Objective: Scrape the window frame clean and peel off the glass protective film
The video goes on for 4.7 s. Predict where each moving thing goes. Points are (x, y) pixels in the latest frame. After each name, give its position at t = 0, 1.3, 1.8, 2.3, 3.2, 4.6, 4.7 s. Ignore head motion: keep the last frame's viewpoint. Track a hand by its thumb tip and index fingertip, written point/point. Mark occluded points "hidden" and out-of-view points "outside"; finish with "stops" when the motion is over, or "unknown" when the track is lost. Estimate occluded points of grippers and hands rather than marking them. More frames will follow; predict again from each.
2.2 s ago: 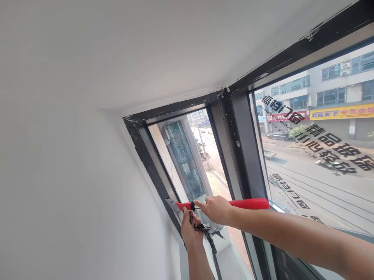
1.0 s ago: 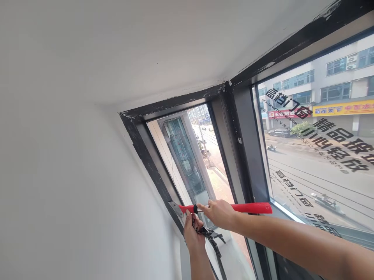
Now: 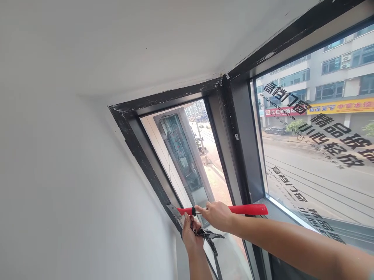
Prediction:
red-handled scraper: (217, 210) (223, 217) (224, 220) (226, 224) (227, 230) (226, 245) (225, 242)
bunch of black protective film strips: (209, 236) (212, 242) (214, 246) (215, 250) (216, 255) (210, 264) (212, 265)
left hand: (187, 211)/(192, 217) (192, 219)/(195, 225) (194, 222)/(197, 226) (195, 225)/(198, 229) (195, 229)/(198, 232) (192, 238)/(196, 247) (193, 237)/(195, 245)
right hand: (211, 217)/(197, 205) (215, 225)/(200, 213) (217, 227)/(203, 216) (217, 229)/(204, 219) (217, 233)/(205, 222) (218, 250)/(203, 234) (216, 245)/(203, 231)

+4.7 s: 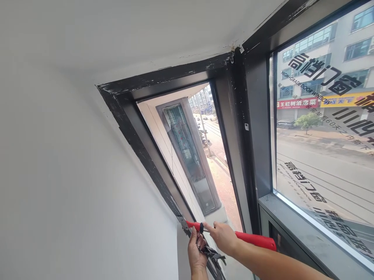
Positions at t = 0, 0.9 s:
red-handled scraper: (226, 234) (209, 237)
right hand: (216, 236)/(204, 222) (218, 247)/(209, 232)

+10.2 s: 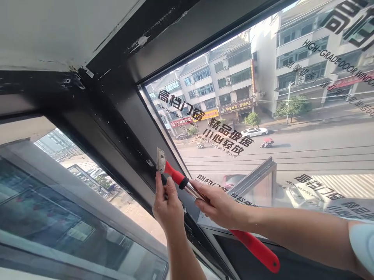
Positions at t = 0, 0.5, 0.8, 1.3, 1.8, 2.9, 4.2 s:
red-handled scraper: (213, 208) (198, 220) (196, 220) (197, 220) (194, 207) (261, 225) (280, 245)
bunch of black protective film strips: hidden (179, 217) (178, 217) (177, 222) (178, 218) (130, 209) (126, 208)
right hand: (199, 202)/(187, 186) (187, 219)/(178, 194) (187, 219)/(177, 195) (185, 215)/(176, 199) (183, 205)/(178, 183) (248, 224)/(232, 206) (277, 254)/(251, 227)

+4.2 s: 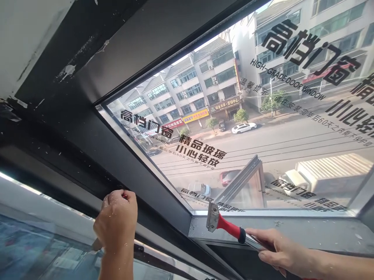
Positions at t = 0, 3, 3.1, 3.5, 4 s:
red-handled scraper: (266, 249) (163, 219) (128, 191) (118, 200) (99, 218)
bunch of black protective film strips: (98, 244) outside (115, 271) (63, 244) (64, 232)
left hand: (122, 191)/(120, 193) (98, 252)/(106, 241) (76, 212)/(69, 219) outside/(9, 171) (73, 140)/(60, 137)
right hand: (263, 259)/(239, 233) (153, 225)/(130, 196) (121, 194)/(97, 168) (97, 196)/(80, 159) (73, 211)/(69, 165)

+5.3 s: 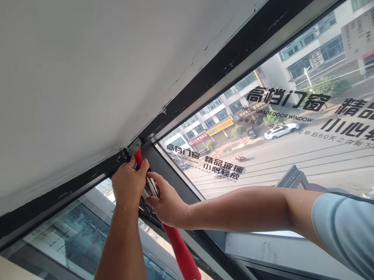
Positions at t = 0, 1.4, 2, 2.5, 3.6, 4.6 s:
red-handled scraper: (162, 210) (149, 208) (149, 206) (148, 205) (154, 203) (159, 199)
bunch of black protective film strips: (146, 212) (135, 209) (135, 208) (135, 207) (141, 211) (145, 206)
left hand: (144, 161)/(137, 159) (138, 160)/(134, 161) (138, 159)/(134, 160) (138, 161)/(133, 160) (143, 159)/(144, 167) (149, 155)/(150, 164)
right hand: (151, 202)/(147, 176) (139, 203)/(140, 177) (140, 203)/(138, 179) (138, 209)/(137, 183) (146, 203)/(143, 178) (152, 202)/(148, 177)

